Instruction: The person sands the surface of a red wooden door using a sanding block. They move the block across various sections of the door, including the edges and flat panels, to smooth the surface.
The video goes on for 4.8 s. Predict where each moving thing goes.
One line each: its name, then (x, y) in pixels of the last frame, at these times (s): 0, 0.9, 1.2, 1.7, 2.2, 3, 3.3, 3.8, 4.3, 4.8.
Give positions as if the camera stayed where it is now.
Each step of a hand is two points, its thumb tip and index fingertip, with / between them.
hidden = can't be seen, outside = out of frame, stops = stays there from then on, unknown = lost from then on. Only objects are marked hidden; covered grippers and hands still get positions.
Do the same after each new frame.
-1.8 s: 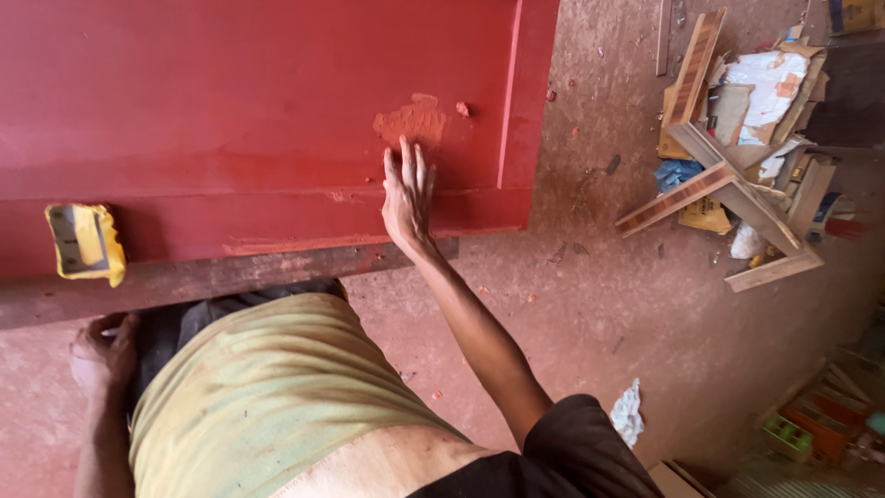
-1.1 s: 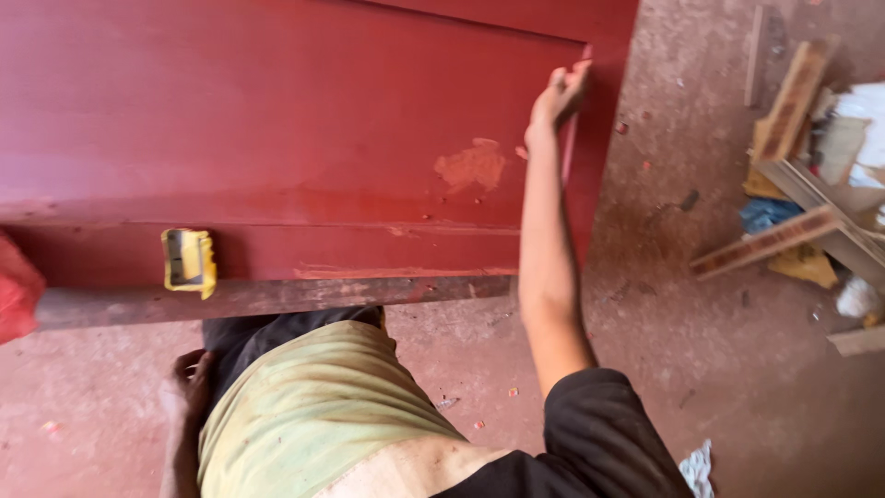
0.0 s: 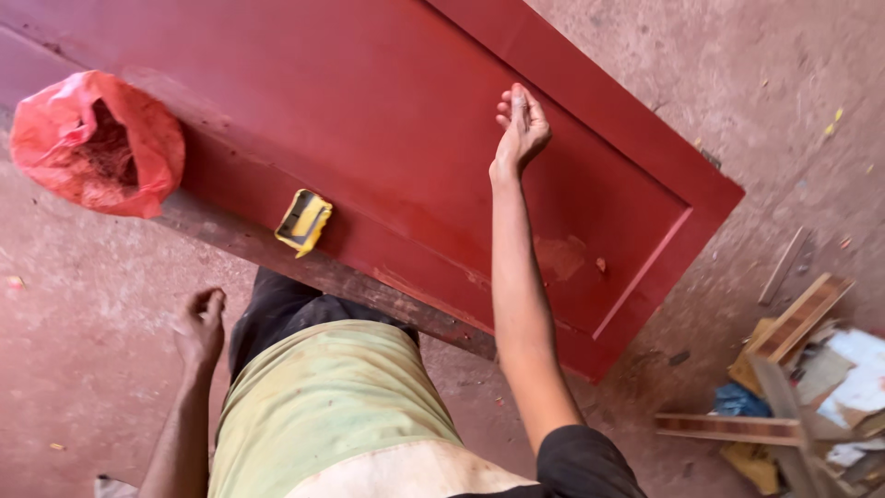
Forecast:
left hand: (219, 294)/(217, 291) (230, 305)/(234, 307) (225, 303)/(228, 305) (223, 302)/(229, 305) (203, 295)/(210, 298) (193, 282)/(197, 285) (193, 280)/(198, 284) (198, 277)/(203, 280) stops
right hand: (519, 93)/(520, 87) outside outside outside outside outside outside outside outside outside

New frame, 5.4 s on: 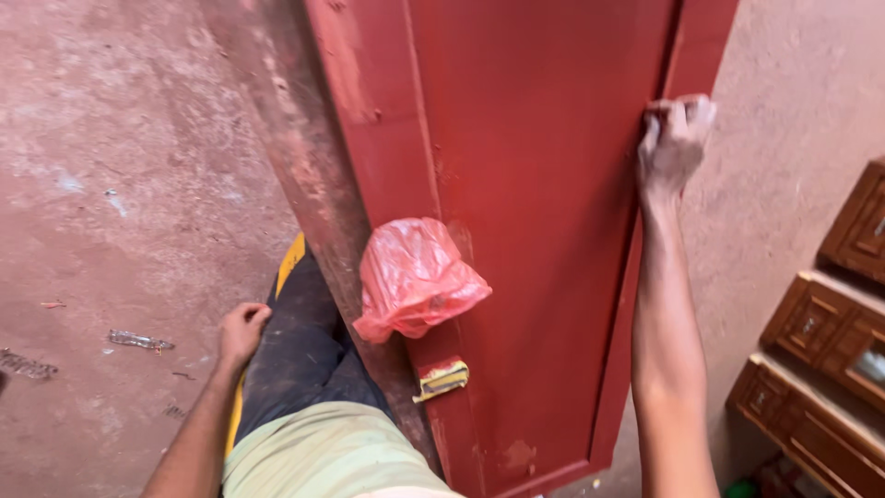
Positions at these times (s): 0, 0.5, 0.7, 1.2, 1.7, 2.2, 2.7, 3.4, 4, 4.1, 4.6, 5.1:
small lump of reddish putty: hidden hidden hidden (532, 469) (532, 469) (530, 492) outside outside (375, 418) (393, 389) (418, 367) (415, 345)
left hand: (268, 307)/(265, 305) (274, 298)/(271, 294) (279, 297)/(275, 294) (273, 320)/(271, 316) (263, 367)/(255, 355) (240, 385)/(232, 372) (228, 379)/(221, 368) (365, 494)/(368, 481) (339, 439)/(343, 433) (325, 414)/(327, 411) (204, 311)/(207, 315) (149, 248)/(149, 260)
right hand: (649, 116)/(650, 112) (535, 167)/(545, 161) (631, 244)/(618, 241) (528, 441)/(535, 437) (513, 486)/(529, 487) (526, 492)/(535, 492) outside/(517, 497) outside (378, 423)/(377, 417) (392, 393)/(393, 385) (407, 362)/(422, 361) (407, 343)/(420, 341)

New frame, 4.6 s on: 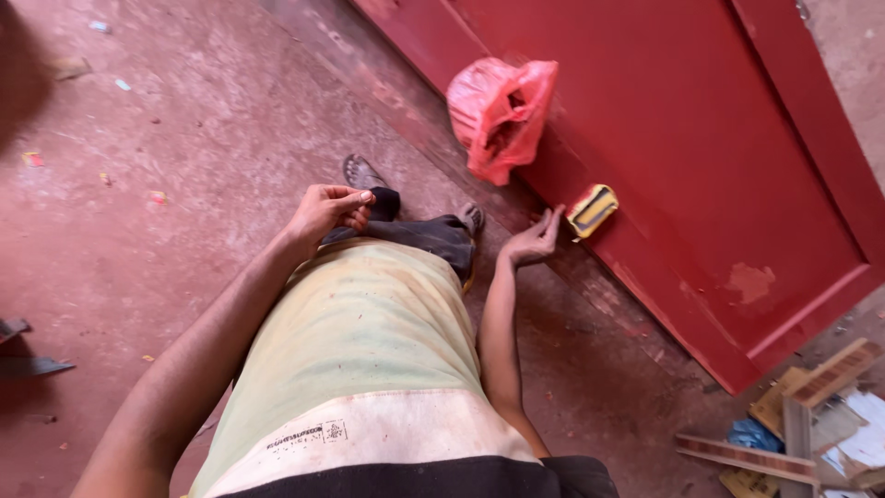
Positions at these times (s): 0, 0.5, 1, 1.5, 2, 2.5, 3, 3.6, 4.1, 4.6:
small lump of reddish putty: (561, 209) (548, 192) (612, 150) outside outside outside outside outside outside outside
left hand: (366, 194)/(372, 203) (319, 170)/(324, 181) (279, 148)/(292, 155) (190, 106)/(204, 111) (172, 55)/(183, 62) (169, 35)/(180, 44) (170, 45)/(181, 55) (182, 45)/(194, 56) (187, 40)/(197, 51) (198, 57)/(206, 64)
right hand: (549, 209)/(563, 203) (540, 194)/(552, 189) (613, 150)/(609, 146) outside outside outside outside outside outside outside

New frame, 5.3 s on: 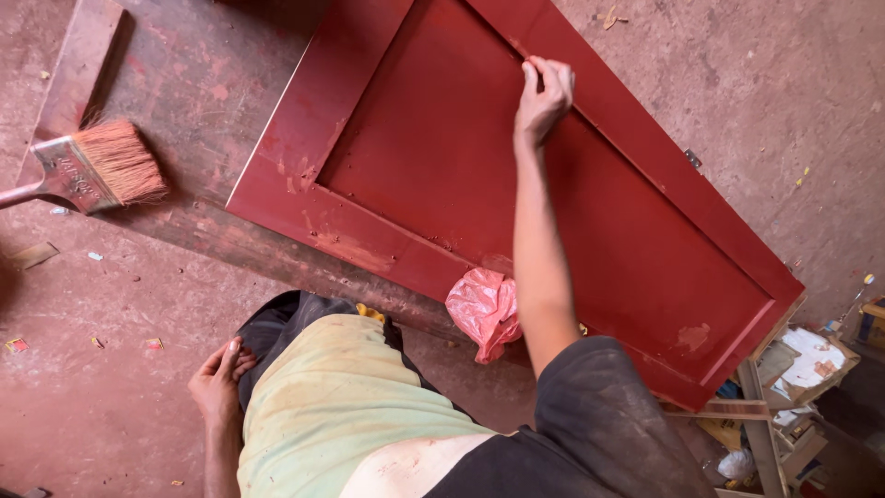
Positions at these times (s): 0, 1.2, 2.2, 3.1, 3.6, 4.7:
red plastic bag: (485, 311) (485, 311) (485, 311) (485, 311) (485, 311) (465, 304)
small lump of reddish putty: (528, 61) (458, 33) (418, 115) (340, 305) hidden hidden
left hand: (234, 345)/(237, 341) (239, 344)/(241, 340) (240, 335)/(245, 331) (313, 302)/(335, 317) (285, 292)/(294, 293) (239, 304)/(247, 303)
right hand: (526, 65)/(531, 60) (483, 41)/(456, 30) (424, 126)/(413, 118) (350, 302)/(342, 302) (339, 291)/(330, 278) (476, 305)/(467, 289)

